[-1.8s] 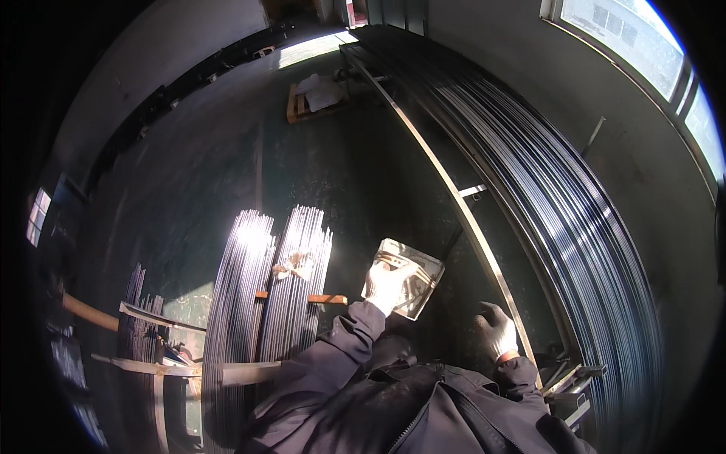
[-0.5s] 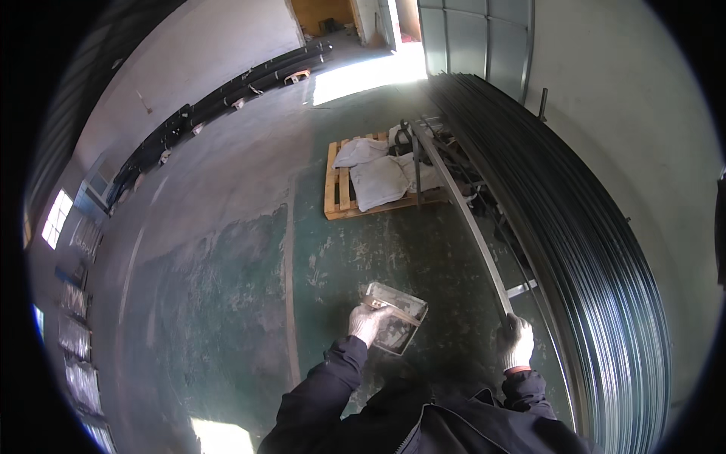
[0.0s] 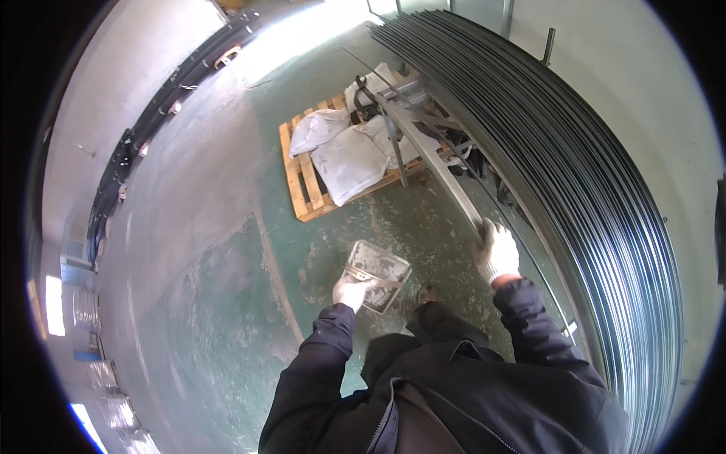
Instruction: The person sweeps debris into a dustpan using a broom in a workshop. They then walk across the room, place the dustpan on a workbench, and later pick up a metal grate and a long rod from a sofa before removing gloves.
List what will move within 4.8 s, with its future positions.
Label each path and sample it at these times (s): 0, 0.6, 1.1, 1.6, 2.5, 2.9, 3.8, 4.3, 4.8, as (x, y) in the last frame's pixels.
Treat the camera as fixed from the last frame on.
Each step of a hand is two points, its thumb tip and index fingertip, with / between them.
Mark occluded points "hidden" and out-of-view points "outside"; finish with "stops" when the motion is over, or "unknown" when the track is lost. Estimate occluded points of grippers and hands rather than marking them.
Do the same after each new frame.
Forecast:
metal dustpan with handle: (378, 276) (374, 214) (377, 200) (385, 232) hidden hidden hidden hidden hidden
left hand: (373, 281)/(370, 274) (368, 216)/(362, 214) (352, 207)/(349, 201) (389, 220)/(394, 219) (501, 448)/(499, 447) outside outside unknown
right hand: (476, 244)/(485, 220) (463, 222)/(477, 207) (461, 219)/(474, 211) (462, 210)/(471, 207) outside/(374, 447) (419, 453)/(421, 446) outside outside unknown

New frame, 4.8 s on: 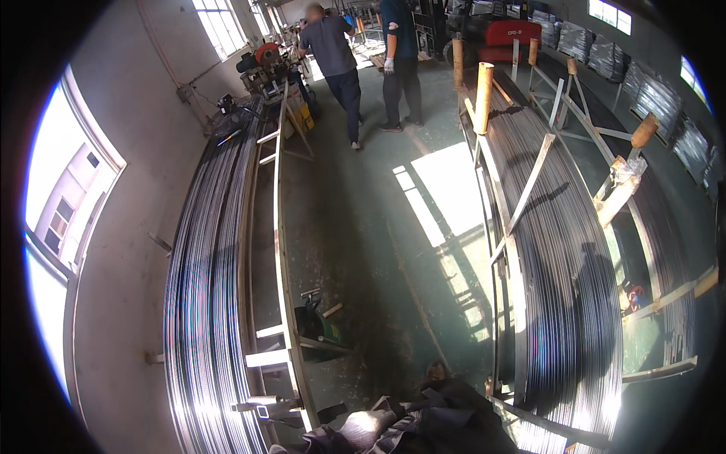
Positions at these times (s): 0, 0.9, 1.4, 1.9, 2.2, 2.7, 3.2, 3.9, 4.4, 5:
left hand: (396, 431)/(398, 420) (333, 250)/(331, 261) (341, 169)/(340, 176) (355, 111)/(358, 112) (346, 95)/(349, 101) (348, 87)/(350, 92) (343, 79)/(345, 83) (331, 69)/(332, 73) (336, 60)/(335, 63) (334, 61)/(335, 62)
right hand: (436, 408)/(432, 402) (467, 258)/(468, 262) (425, 130)/(420, 134) (358, 99)/(357, 101) (378, 71)/(380, 73) (372, 83)/(373, 84) (364, 74)/(363, 75) (336, 63)/(334, 62) (342, 56)/(342, 56) (347, 57)/(348, 59)

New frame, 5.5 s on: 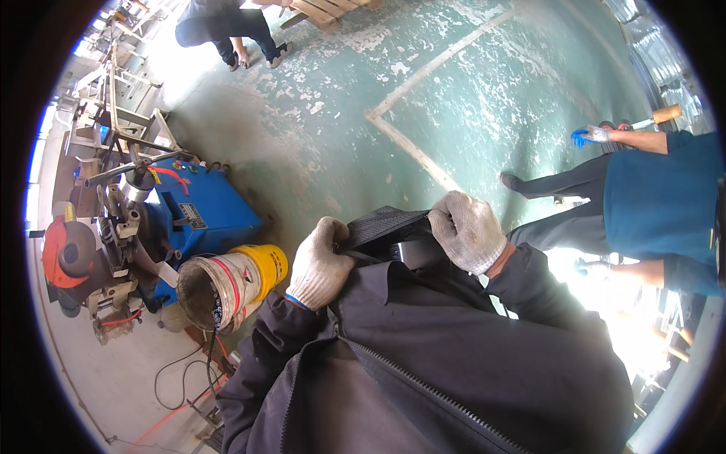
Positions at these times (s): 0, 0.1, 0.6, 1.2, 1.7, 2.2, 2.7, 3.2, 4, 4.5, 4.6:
left hand: (347, 257)/(341, 232) (345, 261)/(339, 237) (352, 253)/(352, 224) (349, 281)/(350, 240) (327, 275)/(329, 257) (333, 267)/(339, 261) (347, 260)/(350, 248) (315, 251)/(317, 233) (303, 144)/(310, 139) (268, 131)/(277, 125) (260, 124)/(269, 119)
right hand: (437, 216)/(443, 217) (434, 215)/(440, 217) (413, 225)/(429, 224) (379, 234)/(379, 232) (374, 238)/(374, 234) (366, 245)/(367, 241) (387, 256)/(387, 254) (374, 207)/(371, 207) (307, 140)/(311, 138) (313, 98)/(313, 101) (344, 96)/(343, 97)

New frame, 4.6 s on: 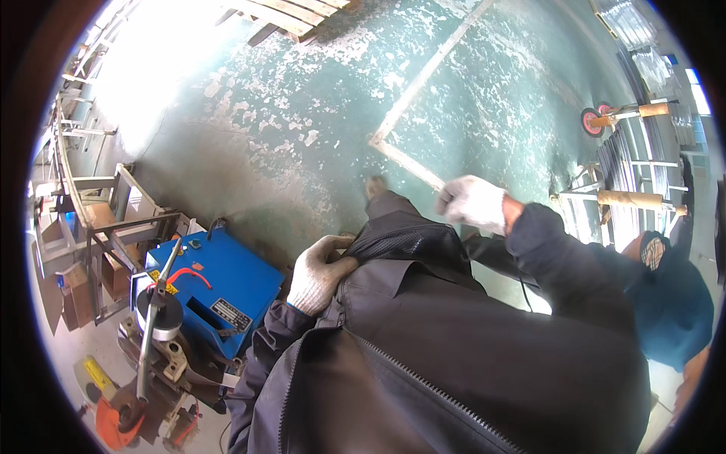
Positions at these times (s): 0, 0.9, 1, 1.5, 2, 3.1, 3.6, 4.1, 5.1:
left hand: (353, 262)/(352, 243) (228, 89)/(236, 91) (207, 81)/(215, 82) (171, 42)/(178, 44) (137, 64)/(139, 67) unknown
right hand: (450, 219)/(441, 212) (244, 80)/(255, 83) (236, 65)/(248, 66) (218, 24)/(229, 32) outside outside outside outside unknown

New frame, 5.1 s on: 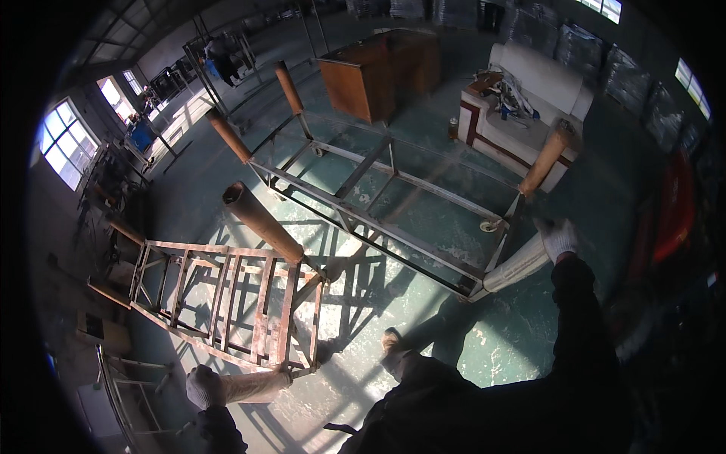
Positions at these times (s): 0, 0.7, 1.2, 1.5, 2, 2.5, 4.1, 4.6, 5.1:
rusty wheeled rack cart with ladder-like base: (221, 301) (297, 343) (297, 343) (297, 343) (297, 343) (297, 343) hidden hidden hidden
left hand: (207, 374)/(208, 374) (273, 446)/(269, 448) (564, 315)/(560, 310) (581, 237)/(577, 237) (582, 165)/(579, 166) (561, 120)/(558, 124) (398, 51)/(401, 57) (364, 62)/(365, 63) (387, 38)/(391, 43)
right hand: (538, 220)/(545, 222) (516, 230)/(525, 224) (568, 263)/(566, 242) (608, 252)/(607, 250) (615, 272)/(613, 279) (577, 140)/(577, 142) (398, 45)/(393, 49) (372, 43)/(367, 47) (392, 32)/(390, 36)

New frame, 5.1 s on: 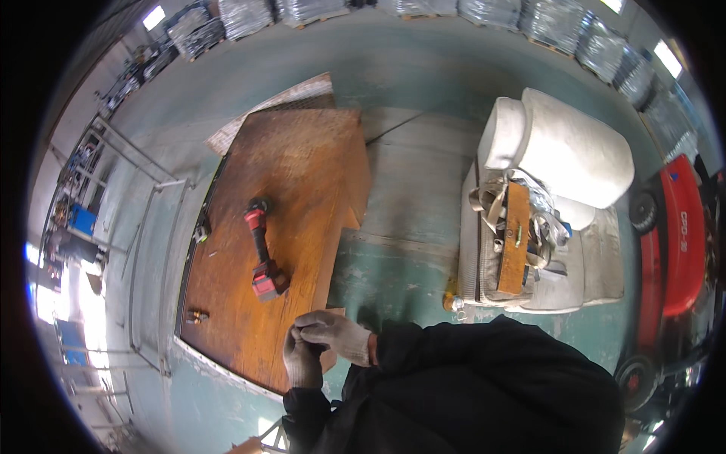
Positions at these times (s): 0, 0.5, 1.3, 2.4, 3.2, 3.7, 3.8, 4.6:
left hand: (290, 328)/(307, 325) (339, 232)/(346, 233) (404, 112)/(408, 121) (327, 86)/(332, 95) (320, 97)/(320, 103) (320, 89)/(320, 94) (320, 87)/(319, 92) (311, 71)/(312, 74)
right hand: (302, 333)/(295, 326) (336, 237)/(340, 220) (418, 101)/(409, 107) (396, 33)/(394, 37) (300, 44)/(299, 49) (262, 78)/(258, 87) (260, 80)/(254, 89) (255, 103)/(254, 105)

